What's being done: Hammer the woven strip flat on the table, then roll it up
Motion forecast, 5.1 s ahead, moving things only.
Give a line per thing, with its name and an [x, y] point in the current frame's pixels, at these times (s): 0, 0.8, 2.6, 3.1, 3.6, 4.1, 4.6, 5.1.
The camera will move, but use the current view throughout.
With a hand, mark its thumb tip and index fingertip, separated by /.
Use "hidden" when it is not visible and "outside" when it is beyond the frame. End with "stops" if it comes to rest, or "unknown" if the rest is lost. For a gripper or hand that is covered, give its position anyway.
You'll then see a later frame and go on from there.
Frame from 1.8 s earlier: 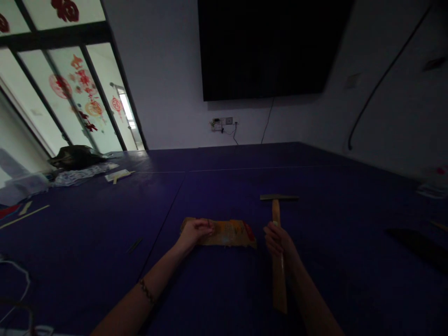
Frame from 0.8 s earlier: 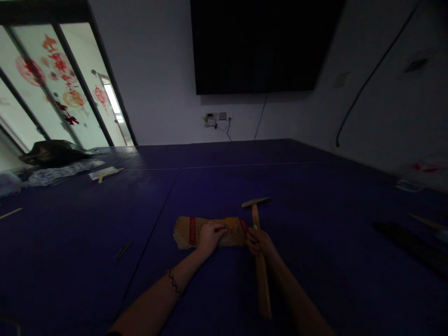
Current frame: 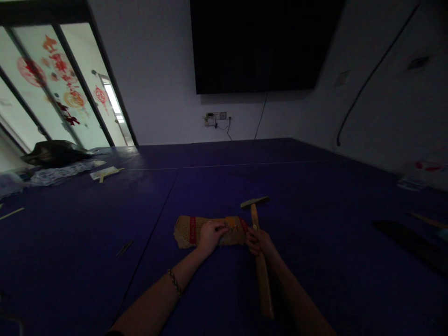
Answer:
wooden-handled hammer: [258, 244] [258, 244] [241, 249] [244, 246] [250, 241] [267, 239] stops
left hand: [227, 229]/[227, 229] [225, 230]/[227, 232] [227, 232]/[228, 235] [228, 233]/[228, 235] [228, 233]/[228, 235] [229, 235]/[228, 233] [210, 234]/[209, 230] unknown
right hand: [247, 227]/[253, 237] [248, 227]/[252, 235] [230, 255]/[239, 258] [232, 253]/[238, 260] [238, 242]/[245, 251] [258, 226]/[266, 237] stops

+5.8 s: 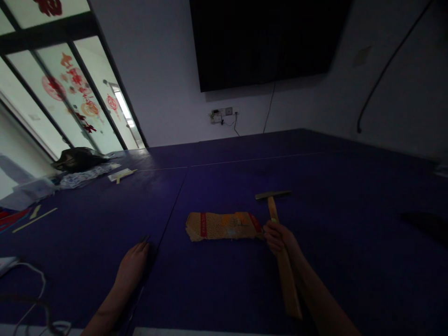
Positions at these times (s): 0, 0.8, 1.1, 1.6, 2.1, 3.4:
small metal nail: hidden hidden [185, 225] [232, 224] stops
right hand: [268, 222]/[277, 234] [267, 223]/[276, 235] [263, 224]/[274, 237] [262, 225]/[269, 235] [260, 227]/[268, 237] [257, 229]/[264, 235]

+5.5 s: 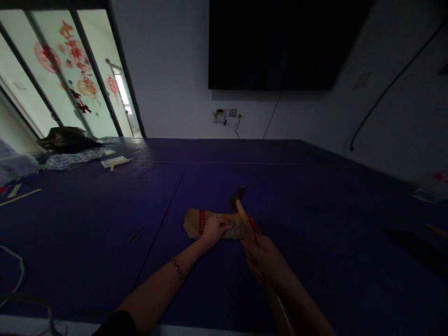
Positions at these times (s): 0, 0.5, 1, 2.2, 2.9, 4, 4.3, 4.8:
wooden-handled hammer: [253, 241] [249, 243] [246, 246] hidden [268, 237] [277, 240] [276, 241] [272, 242]
left hand: [231, 229]/[229, 230] [231, 228]/[228, 230] [231, 229]/[229, 231] [230, 229]/[229, 231] [230, 229]/[229, 230] [206, 220]/[207, 215] [153, 233]/[154, 236] [135, 247]/[141, 245]

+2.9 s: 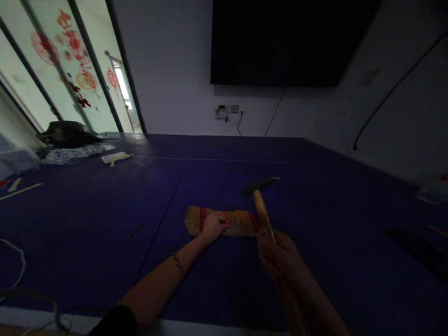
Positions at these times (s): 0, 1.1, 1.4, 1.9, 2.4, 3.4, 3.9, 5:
left hand: [231, 226]/[230, 227] [206, 217]/[208, 211] [153, 229]/[155, 232] [136, 242]/[142, 240] [139, 238]/[144, 236] [218, 217]/[218, 217] [223, 223]/[224, 223] [222, 223]/[221, 223]
right hand: [255, 234]/[262, 244] [270, 223]/[275, 236] [269, 224]/[273, 236] [265, 225]/[270, 236] [264, 226]/[269, 236] [258, 228]/[263, 236] stops

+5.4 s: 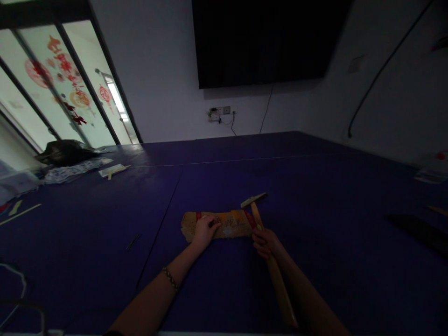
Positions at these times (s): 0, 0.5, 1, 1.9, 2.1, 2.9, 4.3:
wooden-handled hammer: [264, 243] [264, 243] [264, 243] [238, 245] [237, 244] [261, 232] [273, 235]
left hand: [220, 224]/[218, 226] [220, 226]/[219, 227] [219, 227]/[218, 229] [221, 228]/[219, 231] [222, 229]/[220, 231] [222, 229]/[220, 232] [132, 254]/[138, 255]
right hand: [253, 229]/[260, 236] [253, 229]/[260, 237] [252, 229]/[260, 238] [226, 250]/[234, 255] [226, 248]/[233, 253] [247, 227]/[255, 235] [264, 222]/[271, 233]

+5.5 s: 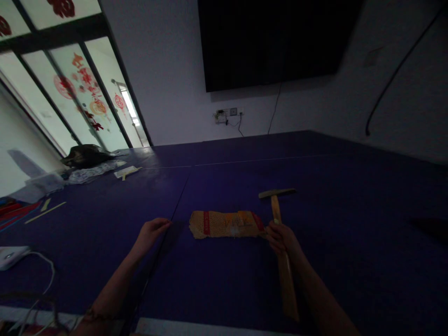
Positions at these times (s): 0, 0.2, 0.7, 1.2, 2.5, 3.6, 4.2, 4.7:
wooden-handled hammer: [280, 236] [278, 237] [275, 239] [275, 241] [275, 241] [274, 241] [241, 247] [239, 242]
small metal nail: hidden [201, 221] [225, 223] stops
right hand: [269, 223]/[277, 234] [267, 223]/[275, 235] [265, 226]/[272, 234] [263, 227]/[268, 234] [264, 226]/[269, 234] [261, 227]/[269, 236] [231, 251]/[239, 255] [227, 250]/[235, 253]

